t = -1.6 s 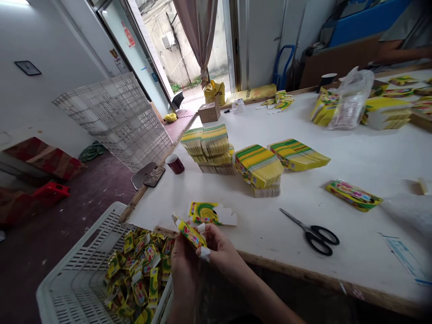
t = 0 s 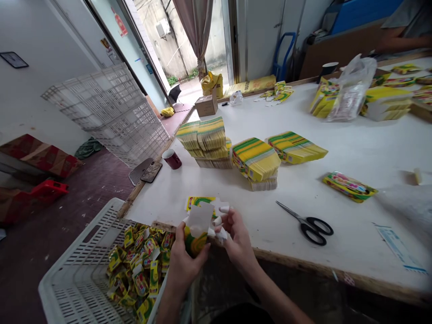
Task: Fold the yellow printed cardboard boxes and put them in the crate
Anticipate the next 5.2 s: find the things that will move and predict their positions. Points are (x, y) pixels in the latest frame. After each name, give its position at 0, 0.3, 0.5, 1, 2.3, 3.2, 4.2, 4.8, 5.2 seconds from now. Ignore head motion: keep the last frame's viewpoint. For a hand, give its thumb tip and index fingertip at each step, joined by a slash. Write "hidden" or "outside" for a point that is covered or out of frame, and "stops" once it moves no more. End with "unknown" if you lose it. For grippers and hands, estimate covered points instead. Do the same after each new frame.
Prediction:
yellow printed cardboard box: (197, 234) (206, 240) (202, 237) (199, 236) (203, 241) hidden hidden hidden hidden
yellow printed cardboard box: (199, 202) (199, 202) (199, 202) (199, 202) (199, 202) (201, 206) (178, 232) (194, 236) (187, 228)
left hand: (207, 244)/(189, 221) (216, 250)/(195, 223) (214, 244)/(189, 219) (210, 245)/(190, 225) (206, 250)/(201, 228) unknown
right hand: (214, 229)/(215, 215) (211, 220)/(200, 228) (216, 223)/(202, 232) (218, 236)/(205, 234) (208, 249)/(199, 227) (217, 216)/(210, 203) (190, 249)/(193, 241) (203, 241)/(195, 241) (210, 250)/(205, 233)

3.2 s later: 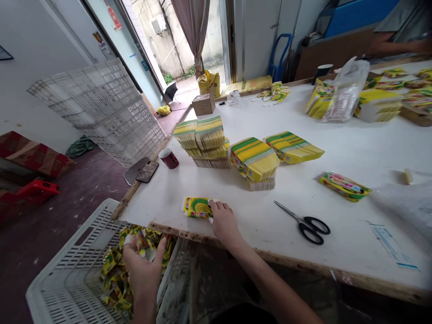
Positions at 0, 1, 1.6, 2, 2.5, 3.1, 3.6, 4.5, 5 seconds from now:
yellow printed cardboard box: (200, 207) (179, 237) (196, 239) (188, 232) (203, 239) (205, 229) (204, 235) (209, 236) (203, 238)
right hand: (215, 216)/(209, 204) (189, 251)/(191, 243) (202, 243)/(193, 243) (209, 252)/(204, 235) (212, 224)/(207, 228) (212, 234)/(216, 231) (214, 237)/(211, 238) (206, 240)/(204, 228) (214, 240)/(203, 220)

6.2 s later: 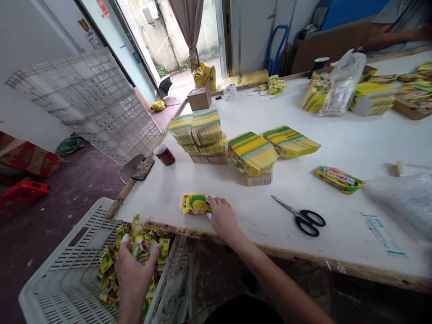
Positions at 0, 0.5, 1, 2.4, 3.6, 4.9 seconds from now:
yellow printed cardboard box: (198, 204) (170, 243) (183, 234) (200, 236) (200, 238) (206, 234)
right hand: (214, 211)/(207, 200) (192, 258)/(188, 229) (199, 237)/(196, 236) (211, 226)/(200, 235) (212, 239)/(198, 221) (214, 235)/(208, 237)

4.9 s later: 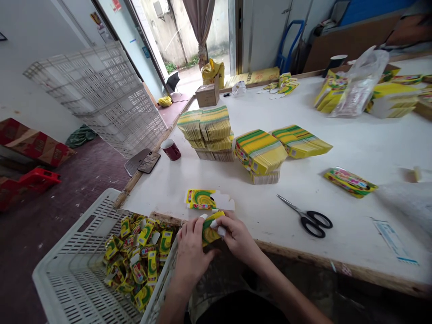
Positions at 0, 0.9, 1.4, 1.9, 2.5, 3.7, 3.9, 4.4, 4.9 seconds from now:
yellow printed cardboard box: (211, 228) (211, 231) (171, 227) hidden hidden hidden hidden hidden hidden
yellow printed cardboard box: (206, 199) (206, 199) (206, 199) (201, 199) (178, 232) (195, 224) (201, 228) (202, 227) (210, 238)
left hand: (212, 242)/(204, 220) (213, 240)/(206, 220) (180, 236)/(165, 223) (191, 230)/(176, 217) (158, 237)/(186, 217) (205, 232)/(185, 215) (214, 241)/(191, 216) (212, 237)/(189, 216) (216, 245)/(209, 226)
right hand: (218, 230)/(212, 231) (218, 239)/(214, 223) (212, 226)/(211, 207) (215, 210)/(209, 198) (190, 255)/(191, 227) (211, 230)/(213, 216) (214, 215)/(213, 221) (218, 228)/(210, 226) (207, 237)/(202, 222)

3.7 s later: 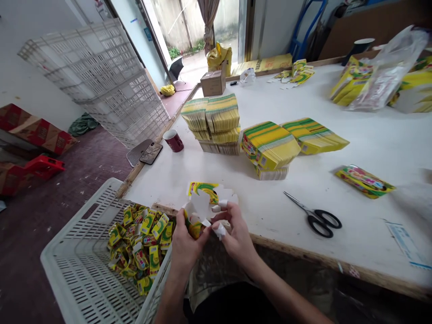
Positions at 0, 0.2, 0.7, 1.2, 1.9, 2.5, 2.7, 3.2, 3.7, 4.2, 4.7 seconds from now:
yellow printed cardboard box: (198, 219) (204, 224) (205, 223) (213, 234) (207, 230) (201, 228) (201, 226) (207, 228) hidden hidden hidden
left hand: (207, 226)/(186, 209) (217, 236)/(193, 210) (215, 232)/(191, 210) (218, 240)/(212, 221) (211, 240)/(203, 220) (205, 235)/(197, 215) (204, 236)/(196, 215) (209, 240)/(203, 217) (187, 223)/(164, 210) (207, 226)/(196, 210) (192, 216)/(181, 207)
right hand: (214, 225)/(216, 211) (218, 210)/(216, 216) (222, 225)/(214, 221) (209, 232)/(204, 217) (217, 236)/(207, 236) (208, 232)/(199, 209) (202, 238)/(199, 207) (204, 236)/(205, 212) (214, 202)/(208, 196) (220, 208)/(215, 196) (218, 217)/(215, 201)

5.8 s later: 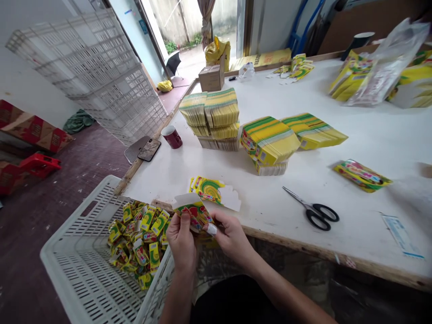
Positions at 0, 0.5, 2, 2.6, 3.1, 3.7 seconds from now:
yellow printed cardboard box: (194, 214) (202, 217) (214, 214) (218, 226) (223, 225) (210, 223)
left hand: (187, 211)/(189, 210) (213, 242)/(191, 202) (210, 220)/(201, 203) (216, 228)/(212, 209) (220, 234)/(217, 218) (213, 230)/(204, 214)
right hand: (203, 225)/(200, 225) (211, 225)/(201, 223) (222, 218)/(220, 214) (214, 224)/(211, 212) (215, 228)/(213, 212) (218, 231)/(214, 202)

